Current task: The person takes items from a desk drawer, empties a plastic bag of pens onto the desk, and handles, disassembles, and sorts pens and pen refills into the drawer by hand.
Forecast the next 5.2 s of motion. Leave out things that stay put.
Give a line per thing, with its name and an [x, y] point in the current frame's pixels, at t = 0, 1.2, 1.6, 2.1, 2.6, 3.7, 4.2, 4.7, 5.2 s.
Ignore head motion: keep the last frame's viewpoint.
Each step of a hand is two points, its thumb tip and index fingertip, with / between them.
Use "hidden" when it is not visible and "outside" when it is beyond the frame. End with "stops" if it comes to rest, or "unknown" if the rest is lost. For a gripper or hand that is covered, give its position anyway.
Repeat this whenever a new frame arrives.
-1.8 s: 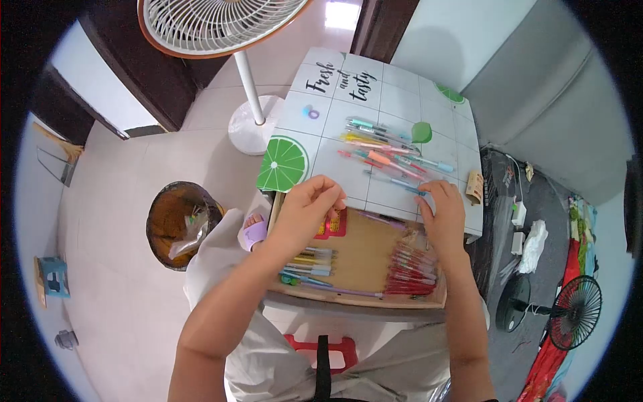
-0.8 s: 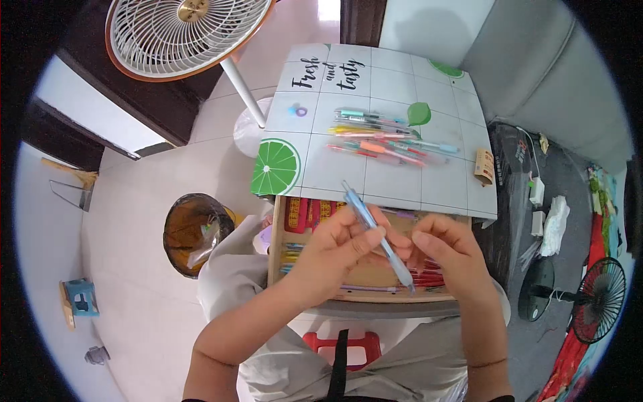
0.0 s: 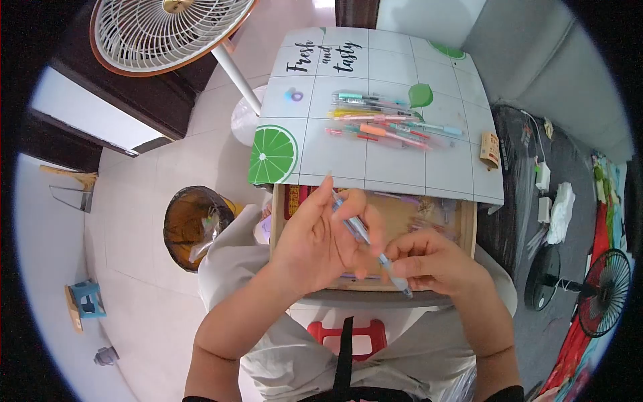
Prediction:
light blue pen: [370, 241] [362, 245] [345, 249] [334, 257] [306, 272] [300, 273] hidden hidden hidden
pen with orange grip: [390, 136] [390, 136] [390, 136] [390, 136] [390, 136] [389, 135] [402, 203] [392, 255] [377, 239]
left hand: [330, 175]/[355, 214] [332, 180]/[331, 218] [329, 182]/[324, 218] [322, 181]/[316, 217] [285, 151]/[296, 159] [304, 157]/[311, 162] [374, 215]/[389, 183] [398, 240]/[415, 246] [382, 226]/[390, 216]
right hand: [394, 264]/[383, 271] [385, 266]/[376, 279] [377, 264]/[373, 272] [370, 265]/[364, 274] [328, 270]/[335, 262] [418, 155]/[417, 140] [411, 207]/[410, 194] [419, 221]/[408, 200] [404, 214]/[392, 192]

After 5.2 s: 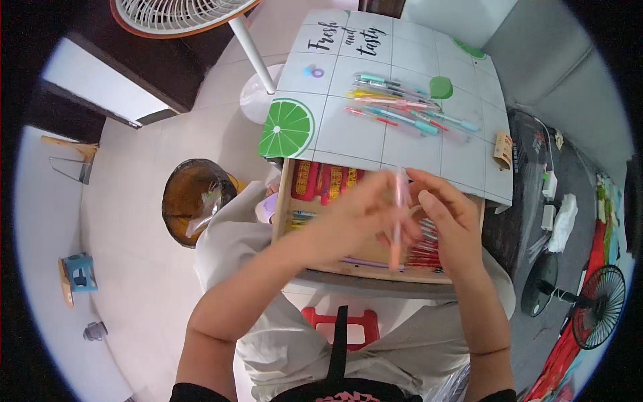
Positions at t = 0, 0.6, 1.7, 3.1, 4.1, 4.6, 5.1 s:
pen with orange grip: [398, 221] [331, 221] [319, 211] hidden hidden hidden hidden
clear red gel pen: [380, 119] [380, 119] [382, 126] [454, 212] [439, 226] hidden hidden
red pen with frosted grip: [432, 123] [432, 123] [432, 123] [432, 123] [432, 123] [440, 130] [423, 213]
left hand: [404, 208]/[410, 199] [310, 158]/[296, 152] [340, 144]/[338, 143] [413, 225]/[419, 208] [388, 192]/[394, 191] [384, 182]/[390, 182] [396, 184]/[411, 173]
right hand: [425, 198]/[414, 176] [354, 230]/[359, 227] [413, 140]/[414, 130] [463, 226]/[463, 215] [442, 226]/[442, 223] [451, 138]/[451, 130] [430, 230]/[422, 217]

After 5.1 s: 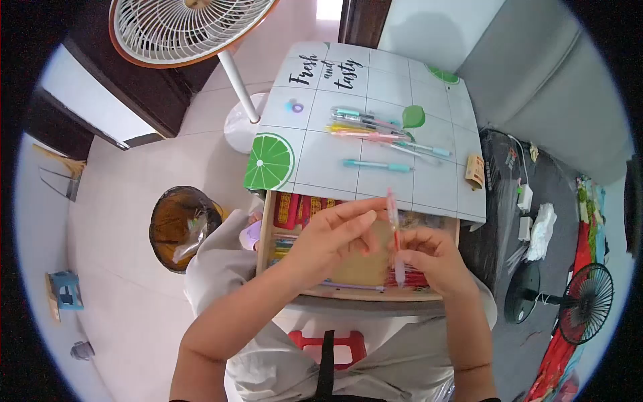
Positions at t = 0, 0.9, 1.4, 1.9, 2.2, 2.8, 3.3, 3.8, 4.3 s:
red pen with frosted grip: [396, 237] [374, 253] [379, 255] [422, 259] hidden hidden hidden hidden hidden
left hand: [367, 214]/[382, 203] [360, 209]/[368, 210] [380, 234]/[373, 227] [381, 254]/[379, 247] [380, 251]/[376, 247] [377, 250]/[375, 247] [378, 248]/[375, 245] stops
right hand: [402, 252]/[394, 241] [399, 278]/[368, 270] [394, 278]/[379, 266] [441, 266]/[441, 259] [425, 272]/[422, 267] [431, 278]/[427, 279] [436, 258]/[431, 242] [433, 247]/[430, 238] [422, 246]/[422, 243]

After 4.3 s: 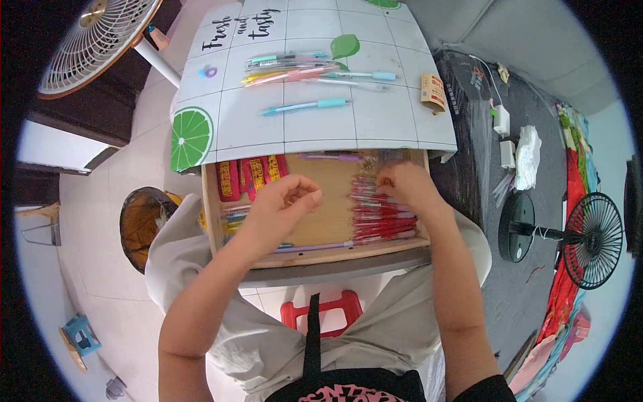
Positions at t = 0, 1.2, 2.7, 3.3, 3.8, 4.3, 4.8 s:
blue pen with teal grip: [305, 106] [305, 108] [252, 207] [265, 212] [257, 222] hidden hidden
pale pink pen: [291, 74] [291, 74] [291, 74] [291, 74] [291, 74] [294, 77] [290, 89]
left hand: [317, 197]/[318, 194] [288, 170]/[295, 171] [198, 144]/[201, 194] [158, 122]/[170, 138] [179, 121]/[189, 139] [252, 139]/[255, 142] [230, 127]/[237, 116]
right hand: [386, 189]/[386, 185] [344, 119]/[337, 105] [288, 239]/[269, 244] [288, 228]/[289, 217] [287, 230]/[273, 219] [310, 81]/[306, 68] [298, 126]/[295, 115]

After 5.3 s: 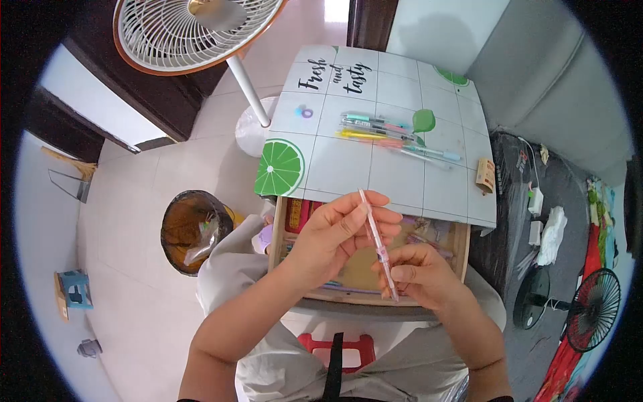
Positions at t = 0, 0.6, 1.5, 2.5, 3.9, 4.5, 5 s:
pale pink pen: [379, 245] [371, 226] [425, 261] [396, 232] [357, 259] stops
left hand: [359, 204]/[384, 201] [365, 218]/[367, 204] [391, 275]/[401, 270] [364, 228]/[368, 213] [328, 194]/[322, 234] [321, 188]/[321, 238] [340, 193]/[346, 220]
right hand: [396, 272]/[376, 266] [395, 262]/[393, 245] [443, 261]/[437, 250] [434, 250]/[438, 234] [381, 273]/[361, 289] [379, 278]/[358, 288] [371, 278]/[356, 284]

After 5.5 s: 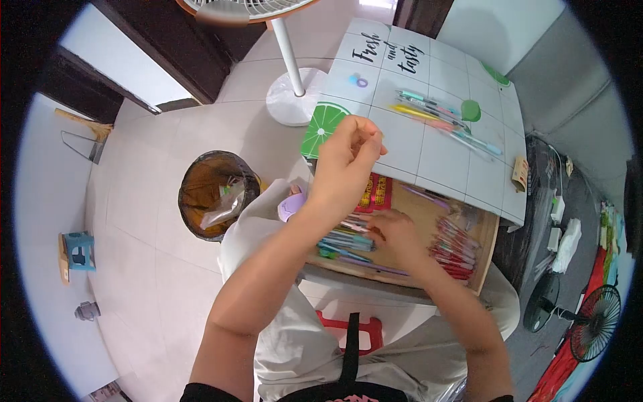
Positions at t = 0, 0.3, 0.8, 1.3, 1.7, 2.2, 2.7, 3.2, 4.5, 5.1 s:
frosted white pen: [468, 145] [468, 145] [468, 145] [463, 160] [434, 186] [401, 214] [420, 231] [443, 231] [399, 225] [470, 230]
left hand: [377, 138]/[376, 136] [380, 138]/[380, 139] [395, 154]/[394, 153] [409, 166]/[408, 160] [424, 187]/[432, 167] [398, 162]/[401, 156] [415, 158]/[422, 156] [433, 176]/[443, 174] [395, 149]/[394, 192] [408, 176]/[427, 203]
right hand: [368, 234]/[369, 224] [358, 235]/[356, 228] [452, 192]/[453, 175] [484, 173]/[486, 165] [466, 184]/[470, 174] [400, 233]/[413, 223] [428, 255]/[420, 252] [462, 243]/[437, 244] [433, 271]/[412, 252] [488, 255]/[495, 225]

